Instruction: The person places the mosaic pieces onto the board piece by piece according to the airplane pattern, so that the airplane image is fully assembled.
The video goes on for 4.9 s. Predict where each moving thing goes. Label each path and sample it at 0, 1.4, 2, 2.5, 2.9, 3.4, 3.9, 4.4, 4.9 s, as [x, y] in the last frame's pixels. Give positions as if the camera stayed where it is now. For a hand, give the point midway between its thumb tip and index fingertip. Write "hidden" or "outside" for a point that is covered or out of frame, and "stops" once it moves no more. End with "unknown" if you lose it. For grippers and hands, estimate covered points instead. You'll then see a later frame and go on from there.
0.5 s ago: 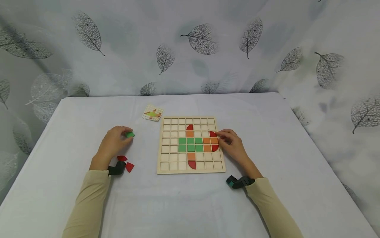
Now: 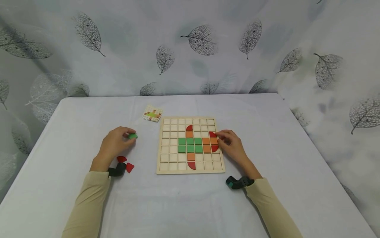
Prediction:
green square tile: [133, 136] [155, 142] [167, 146] [173, 149] stops
left hand: [136, 137] [158, 142] [170, 147] [176, 151] [176, 152] [176, 152] [168, 154] [158, 157] [145, 161]

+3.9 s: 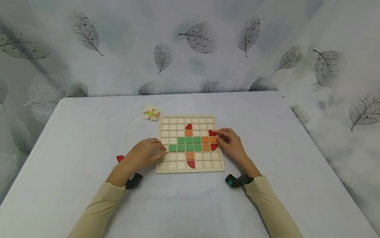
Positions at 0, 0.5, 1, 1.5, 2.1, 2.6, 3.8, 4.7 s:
red quarter-circle tile: [133, 166] [133, 166] [133, 166] [132, 164] [137, 160] [140, 158] [158, 147] [168, 141]
left hand: [166, 153] [157, 156] [144, 160] [139, 165] [141, 162] [145, 160] [162, 149] [172, 143]

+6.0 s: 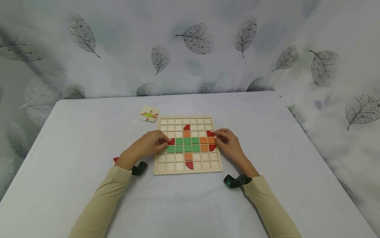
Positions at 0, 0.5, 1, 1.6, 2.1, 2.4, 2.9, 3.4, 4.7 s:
red quarter-circle tile: [116, 159] [116, 159] [116, 159] [116, 159] [116, 159] [118, 159] [126, 156] [136, 154] [158, 149]
left hand: [169, 145] [159, 147] [147, 148] [136, 152] [126, 160] [124, 160] [133, 158] [142, 157] [164, 152]

